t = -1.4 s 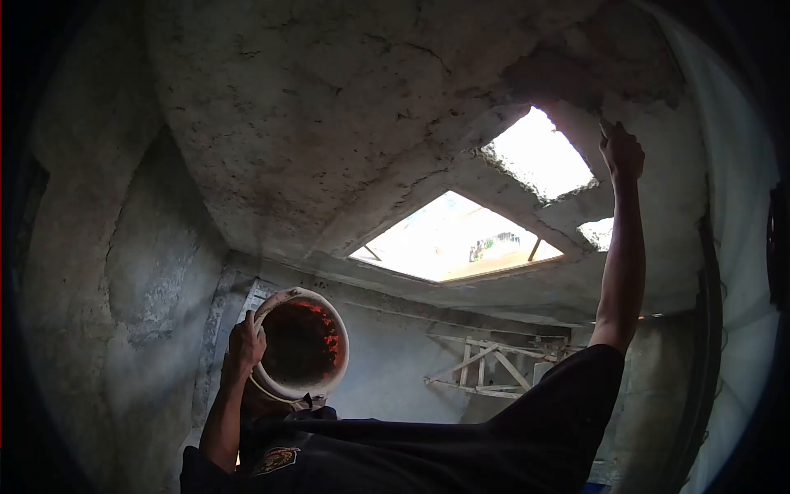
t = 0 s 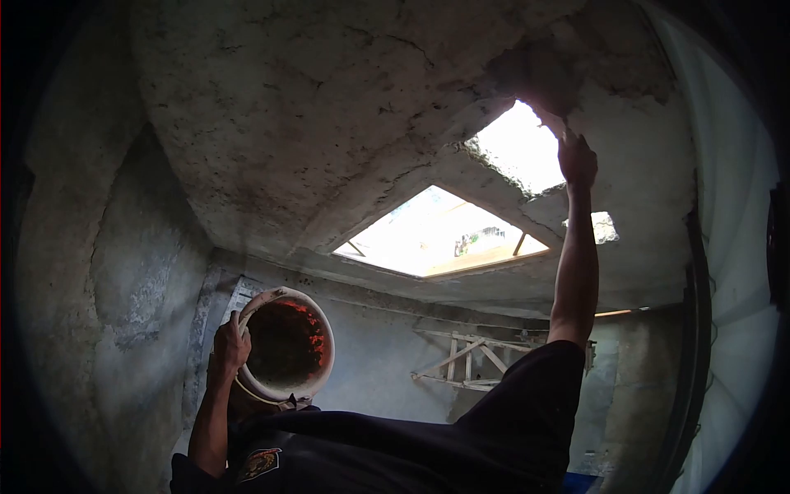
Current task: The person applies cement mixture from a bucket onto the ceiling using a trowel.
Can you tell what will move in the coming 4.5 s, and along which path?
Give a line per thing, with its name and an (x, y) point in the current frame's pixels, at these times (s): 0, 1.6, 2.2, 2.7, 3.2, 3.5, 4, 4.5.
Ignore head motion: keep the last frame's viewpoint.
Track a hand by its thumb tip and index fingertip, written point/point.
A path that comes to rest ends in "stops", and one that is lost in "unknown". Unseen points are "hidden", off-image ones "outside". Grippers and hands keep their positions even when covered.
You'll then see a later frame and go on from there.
pointed metal trowel: (555, 105) (476, 208) (308, 356) (299, 375) (280, 382) (287, 384) (325, 344) (509, 143)
right hand: (559, 136)/(574, 139) (473, 259)/(484, 258) (340, 387)/(349, 376) (320, 377)/(322, 371) (308, 387)/(304, 381) (327, 403)/(320, 394) (339, 388)/(337, 381) (475, 194)/(466, 182)

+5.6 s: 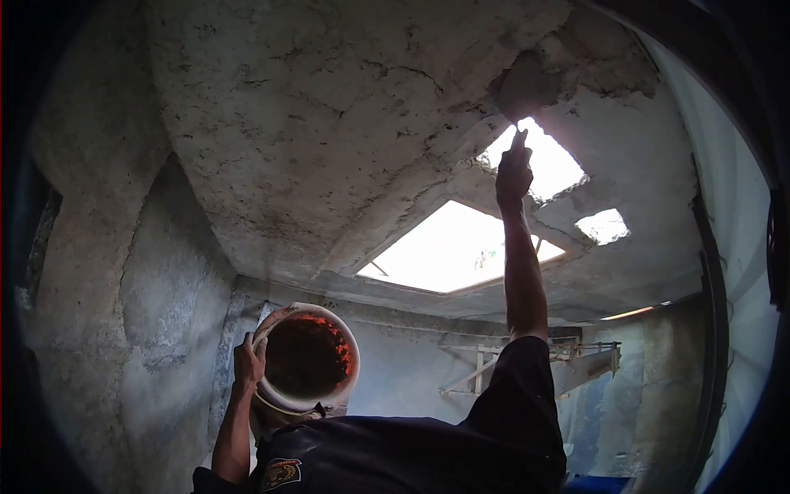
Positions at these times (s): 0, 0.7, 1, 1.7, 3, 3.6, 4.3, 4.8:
pointed metal trowel: (521, 99) (517, 103) (521, 131) (527, 112) (541, 146) (545, 111) (580, 100) (562, 129)
right hand: (511, 150)/(525, 130) (513, 164)/(524, 142) (520, 182)/(531, 172) (529, 168)/(546, 153) (546, 188)/(561, 189) (564, 135)/(570, 129) (579, 134)/(591, 133) (564, 163)/(579, 156)

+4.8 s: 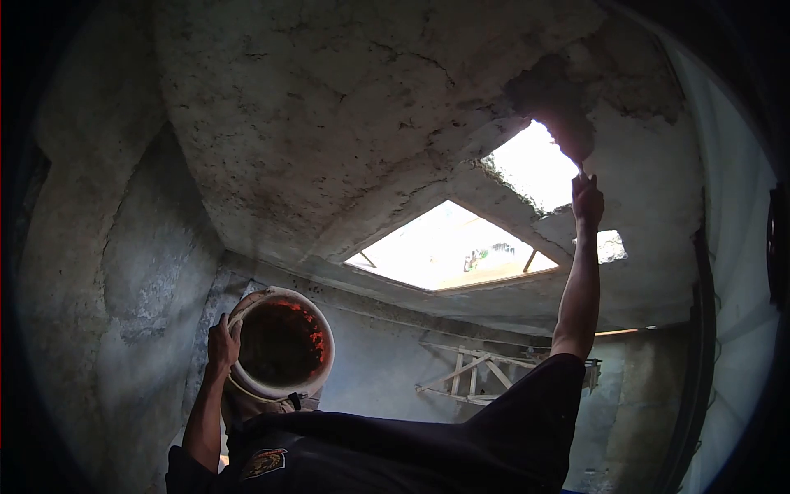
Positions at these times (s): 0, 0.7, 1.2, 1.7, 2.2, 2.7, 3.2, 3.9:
pointed metal trowel: (574, 142) (570, 125) (549, 119) (543, 136) (549, 124) (572, 154) (582, 124) (591, 138)
right hand: (572, 178)/(588, 173) (570, 163)/(585, 165) (544, 158)/(551, 161) (545, 174)/(554, 174) (552, 160)/(570, 158) (565, 194)/(579, 194) (578, 160)/(594, 162) (574, 172)/(581, 175)

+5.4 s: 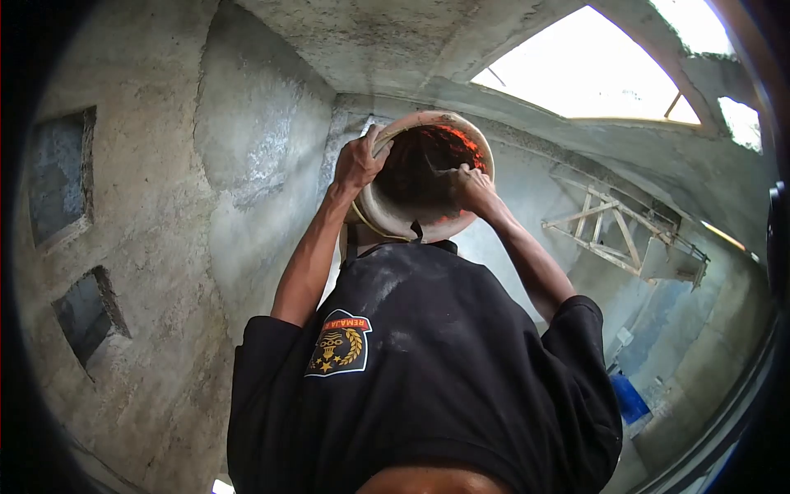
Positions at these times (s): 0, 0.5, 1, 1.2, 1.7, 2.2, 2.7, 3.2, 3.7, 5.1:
cement-coated orange bucket: (427, 175) (421, 176) (417, 176) (418, 178) (405, 159) (418, 164) (419, 173) (419, 172) (414, 165) (418, 174)
pointed metal trowel: (436, 165) (416, 196) (411, 209) (412, 180) (414, 186) (416, 174) (406, 187) (427, 169) (434, 171) (435, 190)
left hand: (392, 144)/(383, 131) (385, 136)/(377, 125) (393, 134)/(384, 123) (399, 140)/(393, 126) (390, 141)/(387, 118) (380, 152)/(379, 130) (390, 155)/(393, 138) (391, 156)/(395, 138) (383, 149)/(385, 133) (365, 171)/(352, 148)
right hand: (451, 185)/(454, 174) (449, 202)/(447, 197) (445, 210)/(441, 200) (441, 193)/(438, 185) (448, 207)/(440, 192) (452, 197)/(448, 177) (428, 185)/(428, 183) (460, 186)/(454, 177) (448, 204)/(449, 185) (469, 211)/(469, 200)

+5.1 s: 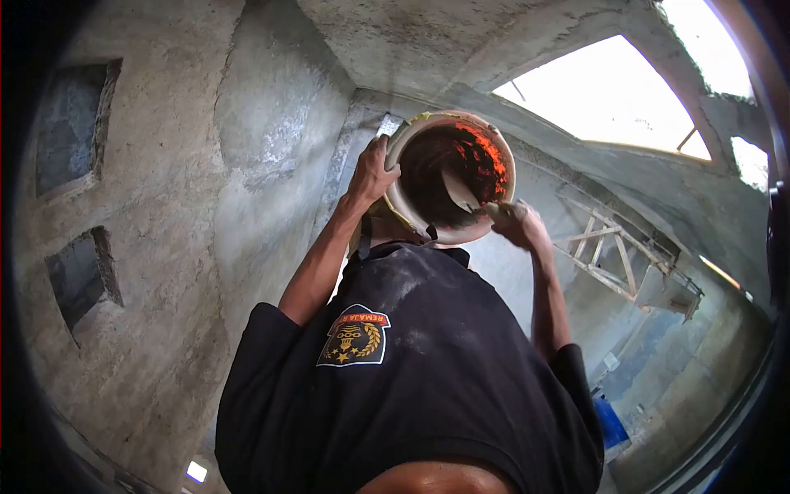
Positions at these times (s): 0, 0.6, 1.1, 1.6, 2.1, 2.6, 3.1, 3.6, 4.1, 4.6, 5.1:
cement-coated orange bucket: (449, 177) (455, 184) (455, 184) (454, 189) (464, 190) (464, 185) (462, 175) (454, 176) (457, 177) (458, 176) (462, 172)
pointed metal trowel: (463, 195) (445, 211) (444, 188) (456, 205) (451, 213) (448, 211) (461, 212) (577, 102) hidden hidden hidden
left hand: (397, 166)/(387, 142) (412, 153)/(404, 135) (414, 154)/(407, 135) (414, 158)/(410, 137) (430, 153)/(428, 134) (429, 147)/(426, 131) (424, 131)/(412, 123) (406, 143)/(390, 137) (413, 147)/(388, 133) (414, 145)/(394, 141) (419, 140)/(397, 136)
right hand: (495, 219)/(495, 208) (470, 217)/(465, 212) (471, 196)/(468, 187) (479, 205)/(470, 199) (475, 224)/(472, 216) (473, 230)/(479, 220) (492, 240)/(493, 232) (561, 168)/(550, 156) unknown

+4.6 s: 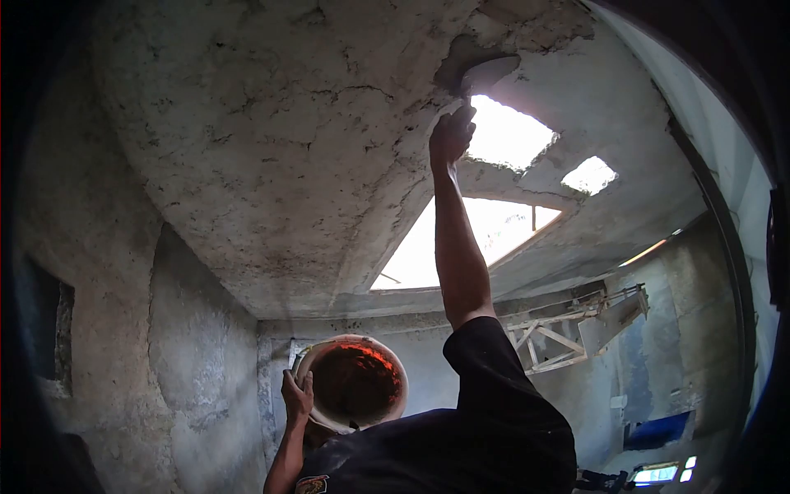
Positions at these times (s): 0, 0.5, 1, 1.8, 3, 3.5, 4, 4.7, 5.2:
pointed metal trowel: (486, 74) (477, 70) (453, 102) (477, 89) (456, 103) (493, 85) (529, 107) (485, 91) (535, 144)
right hand: (447, 116)/(469, 106) (437, 112)/(468, 96) (433, 150)/(453, 134) (458, 128)/(473, 124) (445, 144)/(460, 137) (501, 126)/(513, 113) (510, 147)/(520, 145) (497, 136)/(507, 122) (521, 181)/(534, 177)

